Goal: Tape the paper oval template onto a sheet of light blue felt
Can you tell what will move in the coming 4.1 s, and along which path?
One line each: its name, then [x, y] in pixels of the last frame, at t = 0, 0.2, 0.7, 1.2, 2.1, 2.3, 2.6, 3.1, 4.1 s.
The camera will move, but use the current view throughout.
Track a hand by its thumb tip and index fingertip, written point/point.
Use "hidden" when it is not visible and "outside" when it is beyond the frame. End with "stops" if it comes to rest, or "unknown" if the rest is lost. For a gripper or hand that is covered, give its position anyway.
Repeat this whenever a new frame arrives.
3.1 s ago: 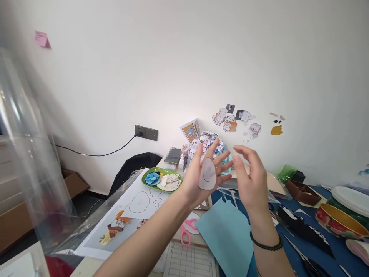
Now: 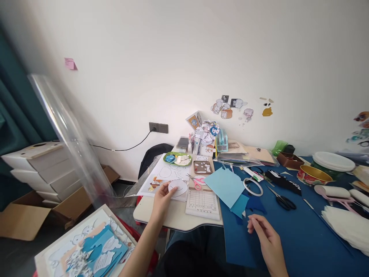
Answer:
white paper oval template: [178, 188] [174, 183] [166, 168] stops
light blue felt sheet with jagged edge: [225, 185] [225, 185] [225, 185] [225, 185] [238, 194] [241, 198] [252, 189] [248, 193] [248, 193]
clear plastic bag of colored sheets: [234, 155] [234, 155] [234, 155] [234, 155] [234, 155] [234, 155] [234, 155] [241, 148] [238, 151]
left hand: [177, 187]/[173, 183] [172, 185]/[167, 181] [165, 165]/[164, 165] [169, 169]/[170, 167] [219, 178]/[222, 182] [221, 181]/[223, 183] [220, 180]/[224, 180] [231, 158]/[236, 151] [232, 159]/[231, 156]
right hand: [253, 217]/[249, 219] [253, 218]/[248, 219] [254, 217]/[249, 219] [248, 215]/[244, 215] [256, 205]/[254, 208] [263, 209]/[261, 212] [279, 220]/[268, 206] [233, 162]/[234, 160] [237, 165]/[234, 160]

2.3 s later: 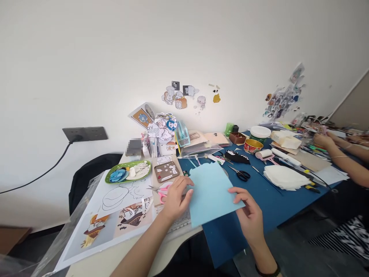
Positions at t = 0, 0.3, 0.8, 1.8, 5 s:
light blue felt sheet with jagged edge: [213, 193] [219, 177] [217, 184] [217, 184] [204, 184]
left hand: [191, 188]/[194, 188] [190, 185]/[194, 183] [195, 153]/[198, 144] [196, 153]/[194, 150] unknown
right hand: [235, 200]/[235, 205] [246, 199]/[236, 190] [198, 156]/[198, 153] [202, 158]/[198, 153] [201, 160]/[198, 160]

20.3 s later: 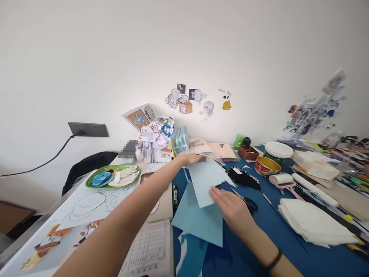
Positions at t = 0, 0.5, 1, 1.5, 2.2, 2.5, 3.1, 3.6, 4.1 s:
pale blue felt sheet with notched corner: [208, 181] [206, 217] [207, 210] [204, 207] [203, 205] [202, 209] [204, 216] [203, 215] [183, 167]
clear plastic bag of colored sheets: [201, 150] [196, 157] stops
left hand: [206, 157]/[206, 153] [164, 204]/[168, 207] [187, 230]/[189, 233] [184, 233]/[187, 236] [181, 210]/[183, 206] [178, 210]/[184, 207] [186, 233]/[190, 225] [186, 233]/[190, 225] [187, 235]/[186, 228]
right hand: [221, 199]/[208, 192] [208, 248]/[207, 231] [224, 202]/[229, 199] [219, 204]/[223, 201] [221, 203]/[221, 194] [219, 204]/[222, 195] [219, 213]/[221, 209] [217, 211]/[220, 209] [196, 156]/[195, 154]

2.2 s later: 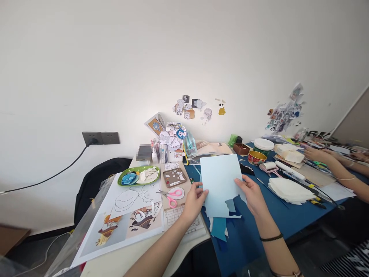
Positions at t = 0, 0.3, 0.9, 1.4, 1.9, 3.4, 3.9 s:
pale blue felt sheet with notched corner: [221, 183] [221, 187] [220, 194] [220, 194] [201, 160] [198, 159] [261, 170]
left hand: [206, 189]/[206, 188] [205, 190]/[206, 189] [211, 206]/[212, 202] [211, 206]/[211, 202] [212, 206]/[209, 204] [212, 211]/[209, 205] [211, 209]/[212, 206]
right hand: [235, 177]/[232, 175] [232, 181]/[232, 177] [231, 190]/[231, 189] [230, 189]/[230, 189] [211, 151]/[209, 150] [203, 149]/[200, 148] [274, 170]/[280, 172]

